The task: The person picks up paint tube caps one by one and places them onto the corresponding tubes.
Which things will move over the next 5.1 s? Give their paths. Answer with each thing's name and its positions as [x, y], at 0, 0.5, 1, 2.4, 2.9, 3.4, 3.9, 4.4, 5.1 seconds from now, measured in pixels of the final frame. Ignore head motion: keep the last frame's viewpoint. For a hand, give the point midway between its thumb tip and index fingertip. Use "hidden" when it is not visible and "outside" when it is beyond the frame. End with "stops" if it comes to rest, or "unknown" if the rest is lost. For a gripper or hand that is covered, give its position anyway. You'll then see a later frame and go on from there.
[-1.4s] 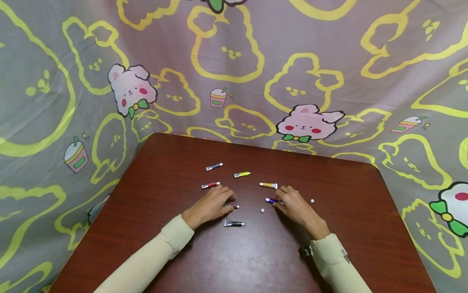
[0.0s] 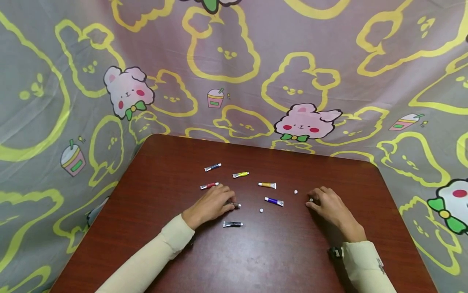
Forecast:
brown paint tube: [235, 206] [242, 204] [253, 201] [261, 200] [260, 198] [261, 198] [259, 198] [260, 198] [263, 198]
small white cap: [311, 199] [304, 198] [296, 196] [272, 201] [272, 199] [272, 198] [268, 201] [271, 198] [272, 199]
left hand: [234, 206] [242, 205] [252, 203] [264, 202] stops
right hand: [309, 200] [308, 200] [295, 198] [271, 202] stops

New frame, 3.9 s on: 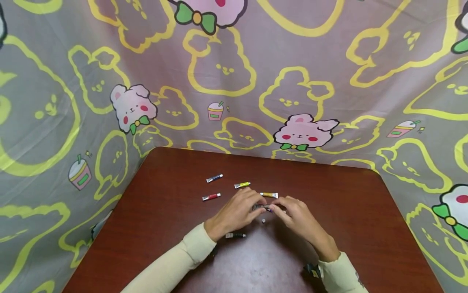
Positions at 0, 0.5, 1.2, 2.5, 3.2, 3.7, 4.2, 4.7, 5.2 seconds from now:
brown paint tube: [260, 207] [261, 207] [264, 207] [262, 211] [247, 214] [243, 216] stops
small white cap: [268, 209] [272, 207] [272, 208] [269, 211] [253, 214] [248, 216] stops
left hand: [265, 209] [264, 208] [266, 209] [262, 212] [247, 214] [242, 216] [240, 218] [240, 214] [242, 197]
right hand: [270, 208] [273, 210] [272, 210] [273, 214] [282, 210] [291, 207] [298, 205] stops

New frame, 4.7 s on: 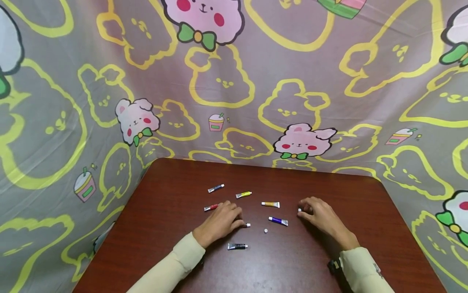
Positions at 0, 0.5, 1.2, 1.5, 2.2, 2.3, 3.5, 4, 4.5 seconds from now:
bright yellow paint tube: [244, 195] [244, 195] [245, 195] [246, 194] [249, 197] [250, 198] [270, 213] stops
small white cap: [299, 210] [299, 210] [298, 210] hidden hidden hidden [284, 212] [281, 215] [280, 215]
left hand: [242, 222] [243, 206] [244, 196] [245, 195] [246, 198] [247, 198] [268, 214] stops
right hand: [299, 210] [298, 210] [298, 212] [297, 211] [294, 208] [293, 208] [283, 214] [280, 217] [279, 217]

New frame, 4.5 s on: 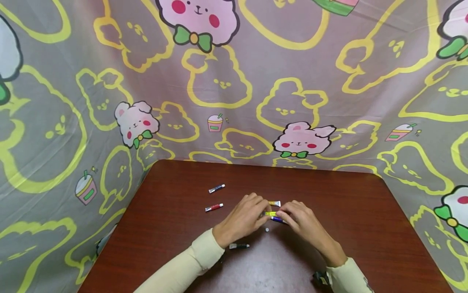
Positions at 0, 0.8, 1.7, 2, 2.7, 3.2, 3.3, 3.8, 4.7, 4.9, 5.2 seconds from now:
bright yellow paint tube: [271, 213] [272, 214] [271, 217] [270, 219] [252, 207] [247, 208] [245, 210] stops
small white cap: [280, 214] [279, 214] [279, 218] [278, 219] [258, 206] [252, 208] stops
left hand: [270, 215] [270, 215] [270, 218] [269, 220] [250, 208] [244, 209] [243, 210] [243, 212] [241, 240] [241, 245] [241, 246]
right hand: [279, 216] [279, 217] [278, 221] [278, 222] [271, 228] [267, 230] [266, 231] [266, 231] [265, 227] stops

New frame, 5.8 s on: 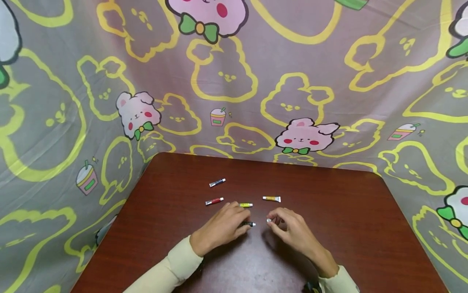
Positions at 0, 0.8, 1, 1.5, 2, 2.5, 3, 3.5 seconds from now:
black paint tube: [249, 225] [257, 228] [258, 230] [258, 229] [259, 229] [260, 227] [262, 231] [264, 229]
small white cap: [269, 221] [267, 228] [266, 230] [267, 230] [267, 229] [267, 228] [269, 229] [272, 230]
left hand: [249, 226] [258, 230] [258, 231] [259, 231] [261, 231] [263, 230] [265, 233] [266, 232]
right hand: [268, 223] [265, 230] [265, 232] [266, 229] [266, 231] [268, 229] [270, 237] [271, 233]

